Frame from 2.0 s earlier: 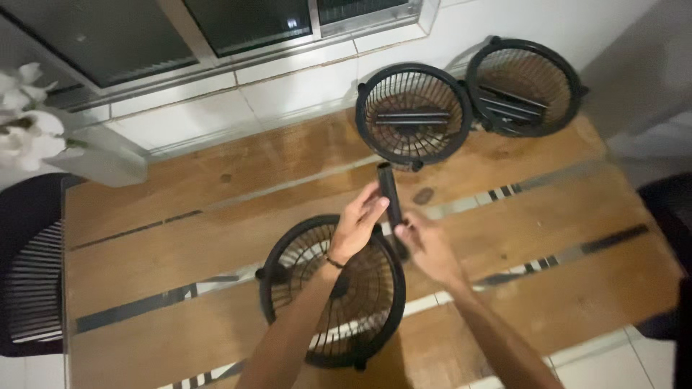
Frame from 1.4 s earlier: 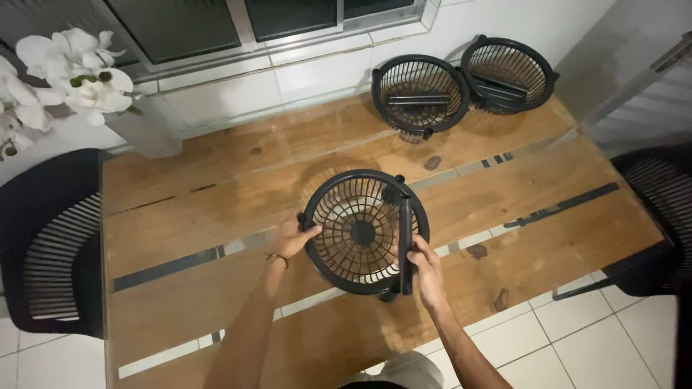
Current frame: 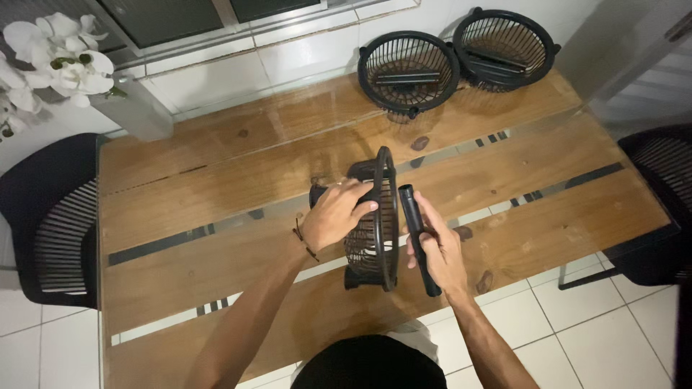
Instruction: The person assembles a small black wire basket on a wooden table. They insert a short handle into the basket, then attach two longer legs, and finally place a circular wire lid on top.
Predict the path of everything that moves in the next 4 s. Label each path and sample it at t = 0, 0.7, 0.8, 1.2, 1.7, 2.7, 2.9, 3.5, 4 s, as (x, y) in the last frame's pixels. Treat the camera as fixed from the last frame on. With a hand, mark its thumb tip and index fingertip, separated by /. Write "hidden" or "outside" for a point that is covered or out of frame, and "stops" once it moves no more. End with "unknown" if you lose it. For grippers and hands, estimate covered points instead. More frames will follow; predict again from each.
black plastic tube: (418, 240) (452, 229) (448, 225) (449, 219) (444, 219) (440, 215) (439, 212) (436, 213) (435, 216)
left hand: (375, 204)/(373, 185) (371, 205)/(370, 187) (370, 206)/(369, 186) (371, 208)/(371, 189) (374, 213)/(374, 191) (376, 222)/(368, 208) (378, 221)/(373, 199) (379, 225)/(365, 212) (376, 227)/(359, 219)
right hand: (426, 241)/(419, 194) (432, 236)/(397, 200) (428, 234)/(390, 201) (432, 230)/(403, 194) (431, 230)/(399, 199) (414, 223)/(421, 207) (414, 222)/(422, 206) (425, 223)/(447, 216) (417, 227)/(443, 223)

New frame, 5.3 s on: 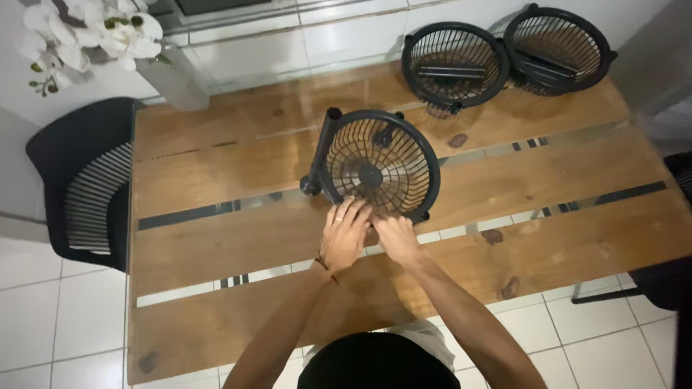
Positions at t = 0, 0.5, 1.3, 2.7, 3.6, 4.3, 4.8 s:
black wire basket with feet: (378, 170) (358, 175) (364, 158) (364, 158) (364, 184) (384, 191) (371, 202)
black plastic tube: (322, 149) (288, 168) (293, 150) (293, 150) (319, 111) (435, 124) (449, 157)
black plastic tube: (451, 75) (451, 75) (451, 75) (444, 99) (376, 219) (382, 222) (426, 193)
left hand: (365, 227)/(366, 208) (338, 229)/(338, 214) (432, 124)/(430, 106) (426, 149)/(418, 137) (351, 248)/(355, 218) (340, 185)/(336, 169) (363, 174)/(366, 154)
right hand: (380, 234)/(373, 220) (354, 242)/(345, 221) (458, 117)/(455, 101) (444, 118)/(447, 109) (389, 233)/(390, 221) (390, 224)/(378, 218) (432, 211)/(432, 187)

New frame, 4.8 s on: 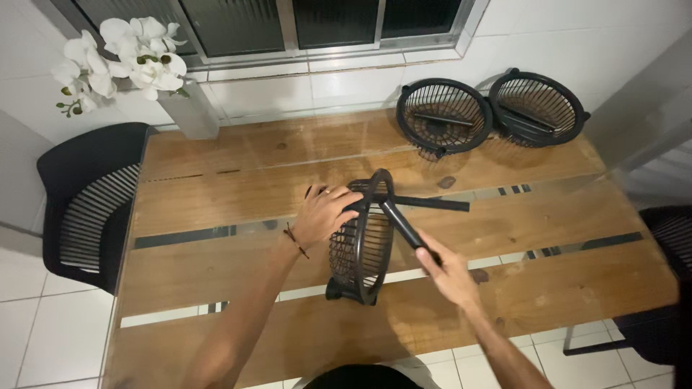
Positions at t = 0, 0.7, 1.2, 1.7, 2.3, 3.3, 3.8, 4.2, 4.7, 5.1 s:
black wire basket with feet: (361, 240) (352, 243) (355, 243) (356, 244) (357, 241) (361, 240) (359, 249) (355, 261) stops
black plastic tube: (430, 203) (416, 213) (419, 213) (420, 212) hidden hidden hidden (412, 235) (407, 233) (408, 230)
black plastic tube: (413, 236) (427, 236) (432, 240) (432, 238) (435, 218) (444, 210) (440, 215) (429, 217) stops
left hand: (356, 214)/(359, 196) (368, 221)/(379, 195) (369, 221)/(377, 198) (371, 222)/(378, 199) (370, 223)/(375, 203) (375, 220)/(375, 201) (378, 219)/(371, 205) (374, 222)/(372, 206) stops
right hand: (418, 252)/(418, 230) (433, 261)/(432, 203) (439, 257)/(413, 210) (431, 252)/(400, 211) (428, 235)/(421, 210) (426, 228)/(425, 206) (433, 230)/(448, 223) (426, 227)/(433, 222) (420, 229)/(435, 225) (419, 226)/(431, 220)

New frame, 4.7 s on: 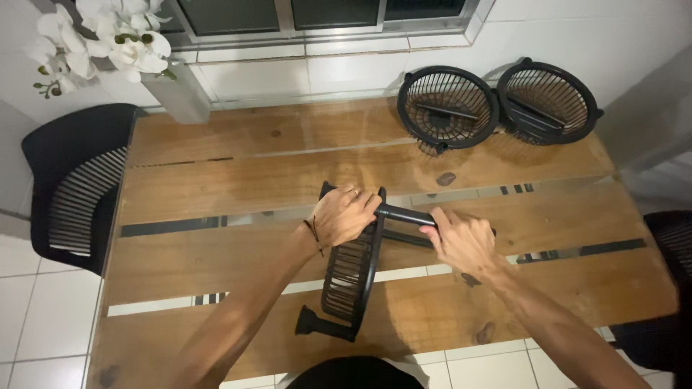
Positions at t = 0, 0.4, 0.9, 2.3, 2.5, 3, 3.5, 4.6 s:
black wire basket with feet: (351, 266) (354, 267) (366, 206) stops
black plastic tube: (409, 238) (411, 234) hidden (381, 120) stops
black plastic tube: (437, 221) (439, 227) (394, 162) (299, 208) stops
black plastic tube: (447, 111) (447, 111) (447, 111) (447, 111) (447, 111) (447, 111) (447, 111) (430, 134)
left hand: (374, 219)/(374, 198) (375, 223)/(374, 201) (334, 190)/(331, 171) (308, 229)/(304, 221) (305, 235)/(299, 231) (426, 191)/(431, 162) (433, 143)/(432, 120) (427, 174)/(426, 149)
right hand: (423, 227)/(439, 223) (422, 225)/(436, 218) (372, 267)/(370, 237) (403, 314)/(404, 304) (423, 306)/(425, 300) (442, 189)/(458, 162) (444, 133)/(452, 111) (434, 162)/(439, 147)

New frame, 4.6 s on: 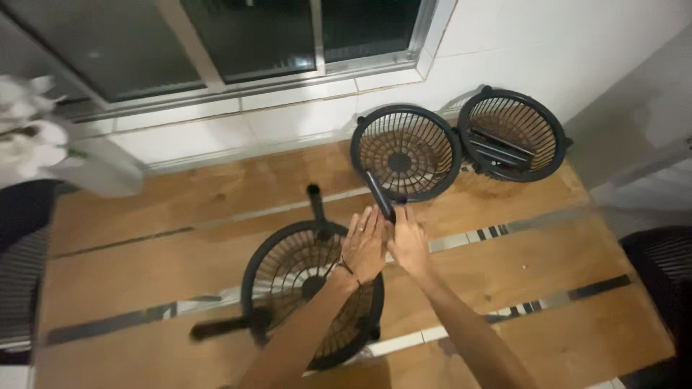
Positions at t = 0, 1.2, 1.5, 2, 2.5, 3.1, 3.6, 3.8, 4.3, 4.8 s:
black wire basket with feet: (313, 294) (336, 304) (339, 305) (316, 343) (297, 353) (303, 356) (300, 361) (303, 358) (307, 359) (312, 359)
black plastic tube: (318, 207) (417, 349) (423, 358) outside outside outside outside outside outside outside
black plastic tube: (224, 326) (305, 229) (326, 228) (362, 313) (365, 364) (375, 371) (367, 376) (368, 371) (371, 376) outside
black plastic tube: (382, 199) (328, 355) (321, 370) (332, 360) (365, 347) (389, 369) (388, 373) (394, 373) (395, 363) (396, 371)
left hand: (386, 242)/(380, 213) (286, 357)/(293, 321) (292, 339)/(286, 316) (275, 313)/(275, 292) (294, 315)/(298, 292) (306, 320)/(310, 300) (306, 325)/(311, 302) (308, 322)/(312, 301) (311, 325)/(317, 305) (326, 331)/(331, 311)
right hand: (391, 229)/(395, 210) (334, 375)/(350, 370) (330, 385)/(346, 374) (339, 381)/(347, 358) (388, 365)/(384, 335) (408, 388)/(399, 314) (400, 386)/(353, 341) (404, 375)/(346, 332) (400, 368)/(361, 322) (382, 369)/(356, 333)

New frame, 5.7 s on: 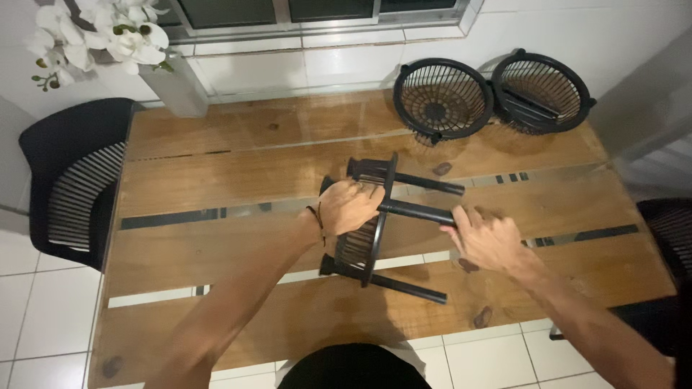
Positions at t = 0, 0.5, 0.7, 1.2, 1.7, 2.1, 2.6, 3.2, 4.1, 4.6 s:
black wire basket with feet: (363, 221) (364, 225) (364, 224) (354, 220) (350, 205) (338, 207) (334, 207) stops
black plastic tube: (408, 289) (407, 296) (405, 295) (404, 290) (428, 251) (409, 228) (403, 222) (402, 220) (398, 227) (398, 227)
black plastic tube: (429, 184) (427, 190) (427, 191) (419, 185) (368, 152) (353, 122) (339, 123) stops
black plastic tube: (441, 216) (443, 219) (440, 218) (427, 199) (377, 152) (269, 206) (265, 217) stops
left hand: (375, 214)/(368, 198) (377, 209)/(370, 200) (371, 204)/(367, 199) (363, 200)/(361, 182) (309, 199)/(306, 177) (279, 233)/(280, 219) (280, 230)/(277, 216) (285, 230)/(284, 223) (369, 275)/(372, 258) (426, 226)/(433, 191)
right hand: (444, 227)/(464, 218) (440, 228)/(462, 222) (436, 227)/(459, 225) (438, 220)/(449, 205) (399, 269)/(401, 252) (392, 238)/(391, 229) (397, 231)/(398, 218) (393, 227)/(397, 218) (412, 247)/(428, 224) (446, 187)/(453, 161)

